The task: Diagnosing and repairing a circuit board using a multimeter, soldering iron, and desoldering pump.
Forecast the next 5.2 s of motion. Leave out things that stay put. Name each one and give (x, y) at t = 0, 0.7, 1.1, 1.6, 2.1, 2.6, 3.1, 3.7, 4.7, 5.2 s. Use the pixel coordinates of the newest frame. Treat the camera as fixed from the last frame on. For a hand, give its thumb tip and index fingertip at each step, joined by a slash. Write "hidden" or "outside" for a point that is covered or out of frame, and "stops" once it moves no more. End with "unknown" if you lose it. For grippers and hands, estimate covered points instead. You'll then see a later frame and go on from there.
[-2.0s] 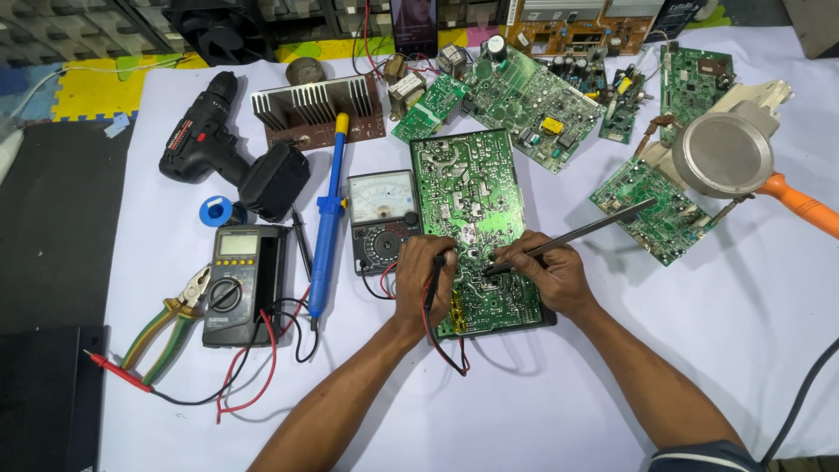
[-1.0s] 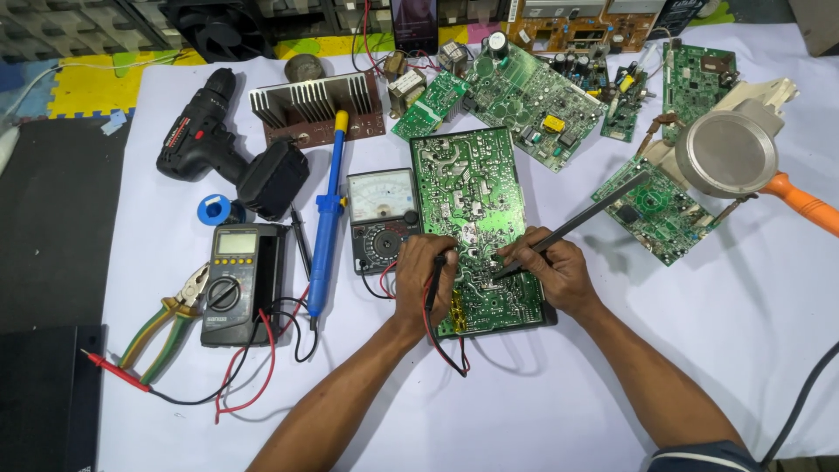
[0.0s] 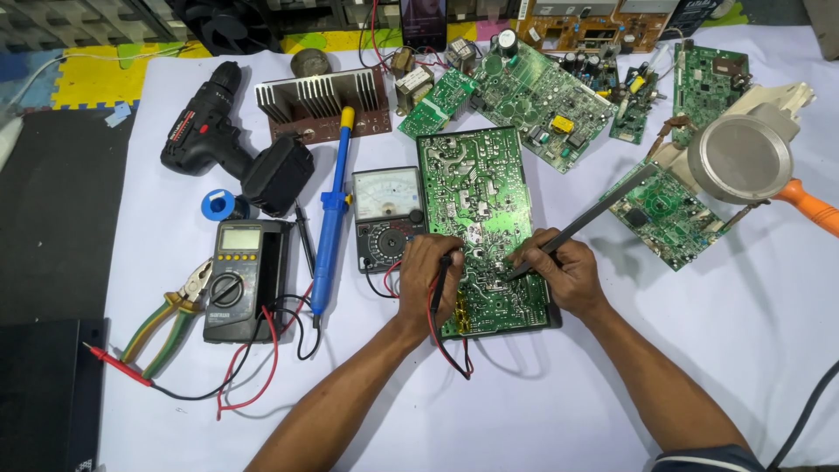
long metal tweezers: (583, 220) (586, 243) (596, 274) (593, 289) (582, 299) (573, 314) (577, 307) (576, 312) (584, 323) (584, 302)
right hand: (528, 248)/(523, 260) (514, 266)/(515, 269) (501, 270)/(504, 267) (502, 260)/(503, 259) (504, 249)/(503, 244) (503, 252)/(502, 245) (501, 253)/(499, 247) (500, 256)/(499, 254) (505, 260)/(506, 260) (504, 251)/(504, 246)

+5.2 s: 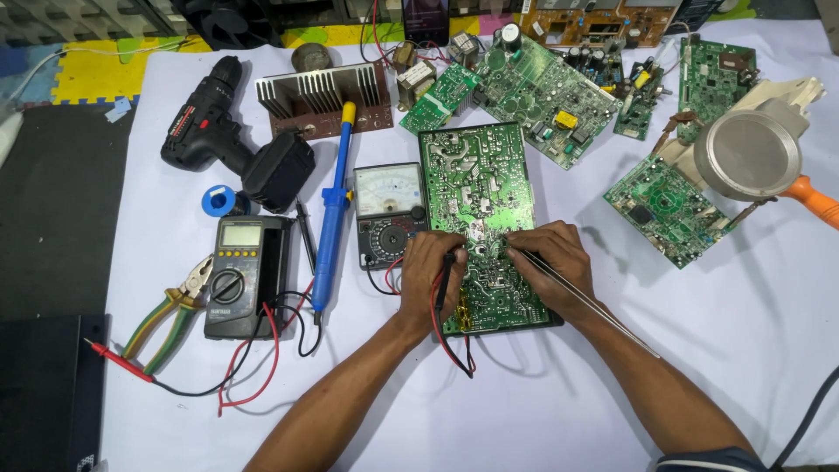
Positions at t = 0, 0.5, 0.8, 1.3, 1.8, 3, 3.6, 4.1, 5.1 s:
long metal tweezers: (587, 300) (586, 316) (588, 314) (590, 305) (600, 299) (591, 292) (574, 320) (561, 319) (556, 331)
red multimeter probe: (438, 282) (438, 282) (438, 282) (438, 282) (439, 281) (438, 282) (445, 299) (435, 284) (438, 282)
right hand: (507, 248)/(507, 244) (498, 266)/(500, 267) (505, 256)/(507, 256) (518, 241)/(520, 244) (514, 244)/(514, 244) (506, 249)/(507, 243) (508, 255)/(509, 242) (489, 274)/(486, 260) (479, 289)/(480, 284)

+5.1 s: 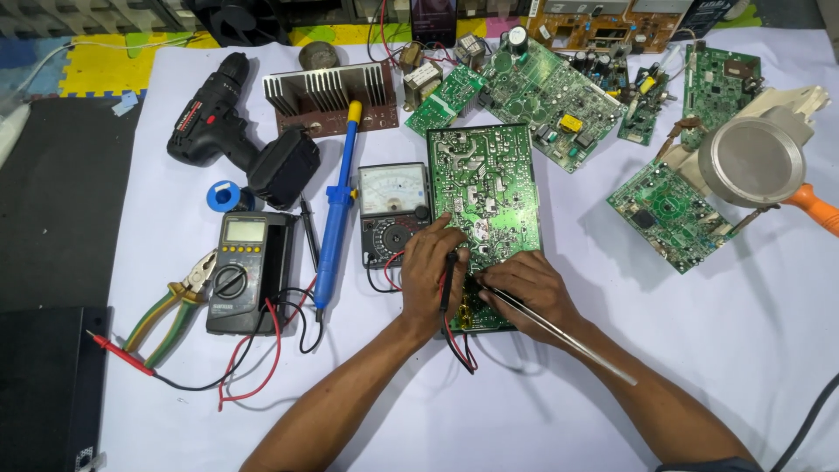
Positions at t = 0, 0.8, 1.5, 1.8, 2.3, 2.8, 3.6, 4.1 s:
long metal tweezers: (557, 333) (579, 320) (578, 307) (570, 295) (563, 286) (569, 286) (567, 282) (563, 200)
black multimeter probe: (447, 281) (446, 281) (434, 273) (436, 274) (436, 275) (424, 279) (401, 268) (418, 274)
red multimeter probe: (440, 282) (441, 285) (441, 294) (442, 295) (443, 297) (431, 283) (414, 268) (429, 274)
left hand: (468, 250)/(468, 240) (467, 251)/(469, 242) (451, 240)/(453, 233) (454, 242)/(455, 236) (452, 241)/(453, 233) (440, 241)/(445, 229) (428, 240)/(443, 230) (445, 242)/(455, 234)
right hand: (480, 289)/(482, 284) (490, 288)/(488, 286) (494, 270)/(493, 263) (489, 262)/(487, 251) (484, 254)/(481, 249) (487, 256)/(483, 250) (483, 260)/(477, 253) (564, 223)/(574, 242)

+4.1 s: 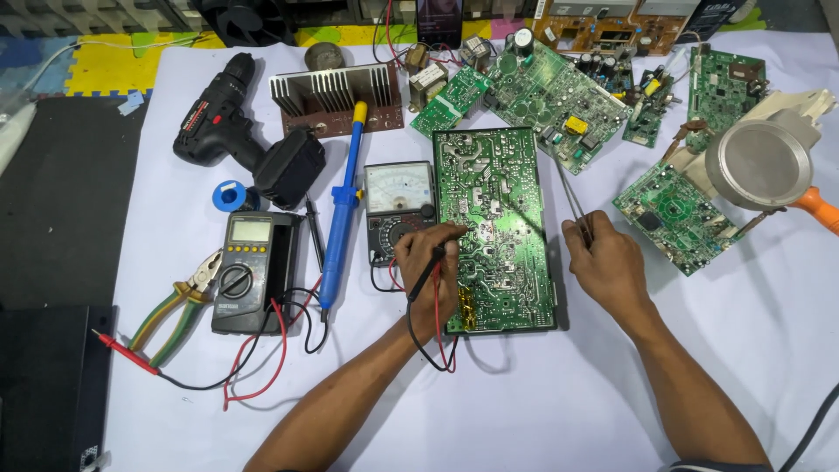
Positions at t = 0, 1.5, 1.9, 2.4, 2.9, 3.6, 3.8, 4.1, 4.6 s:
long metal tweezers: (572, 199) (600, 251) stops
blue desoldering pump with yellow cap: (342, 206) (347, 200) (367, 184) (515, 289) (467, 310) (498, 342) (468, 319) (390, 223) (395, 218)
orange-handled soldering iron: (821, 210) (821, 210) (821, 210) (821, 210) (709, 246) (543, 299) (624, 274) (582, 267) (577, 266)
black multimeter probe: (426, 273) (456, 338) stops
red multimeter probe: (437, 273) (436, 336) stops
left hand: (452, 241)/(462, 234) (360, 225)/(333, 213) (390, 196)/(386, 191) (494, 273)/(507, 272) (438, 314)/(468, 286) (484, 338)/(494, 330) (458, 338)/(465, 308) (418, 243)/(410, 195) (380, 245)/(388, 180)
right hand: (570, 223)/(579, 242) (529, 273)/(499, 242) (764, 284)/(738, 265) outside unknown

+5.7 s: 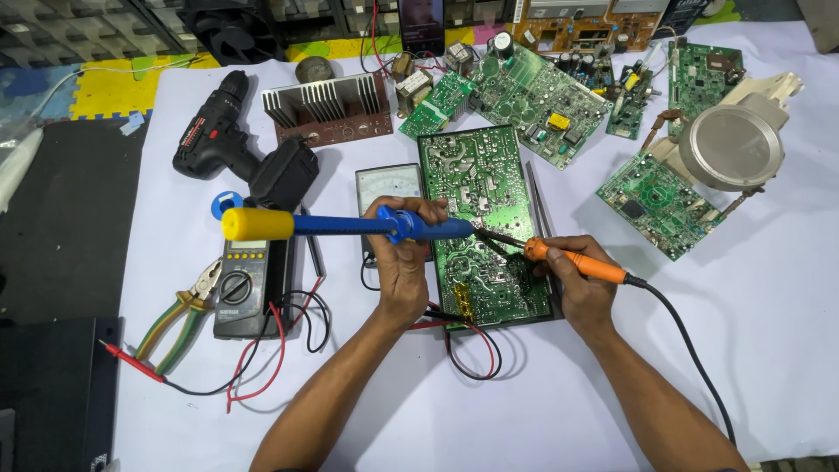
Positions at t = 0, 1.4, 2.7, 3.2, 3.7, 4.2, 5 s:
blue desoldering pump with yellow cap: (397, 226) (384, 238) (390, 221) (453, 316) (484, 352) (374, 204) (381, 218)
orange-handled soldering iron: (566, 260) (572, 269) (562, 267) (617, 240) (536, 297) (566, 269) (562, 271)
left hand: (398, 247)/(401, 198) (418, 257)/(410, 216) (399, 240)/(397, 199) (447, 338)/(451, 302) (486, 355)/(494, 335) (399, 230)/(395, 179) (383, 237)/(388, 194)
right hand: (550, 248)/(546, 245) (564, 255)/(553, 256) (556, 256)/(544, 254) (658, 255)/(617, 217) (551, 318)/(521, 274) (557, 255)/(552, 262) (551, 257)/(546, 262)

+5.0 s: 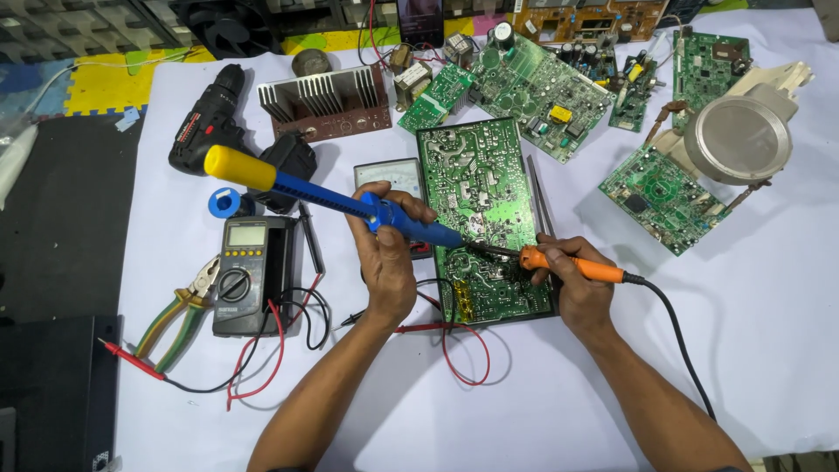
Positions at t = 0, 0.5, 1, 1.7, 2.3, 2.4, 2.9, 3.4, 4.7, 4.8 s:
blue desoldering pump with yellow cap: (378, 212) (363, 216) (465, 327) (369, 210) (354, 204) (356, 206) (333, 213) (274, 181) (323, 241) (323, 241)
orange-handled soldering iron: (562, 265) (610, 246) (553, 283) (559, 276) (549, 273) (550, 272) (589, 272) outside (828, 212) (828, 212)
left hand: (380, 232)/(386, 188) (419, 246)/(376, 190) (465, 346)/(462, 329) (410, 240)/(400, 194) (349, 219)/(359, 180) (353, 220)/(362, 183) (346, 224)/(330, 183) (290, 197)/(258, 154) (384, 292)/(381, 277) (390, 308)/(395, 287)
right hand: (552, 251)/(546, 256) (622, 247)/(601, 224) (573, 308)/(536, 265) (548, 266)/(539, 265) (536, 263)/(528, 260) (535, 263)/(527, 261) (573, 255)/(563, 253) outside (464, 358)/(462, 352) (441, 372)/(427, 353)

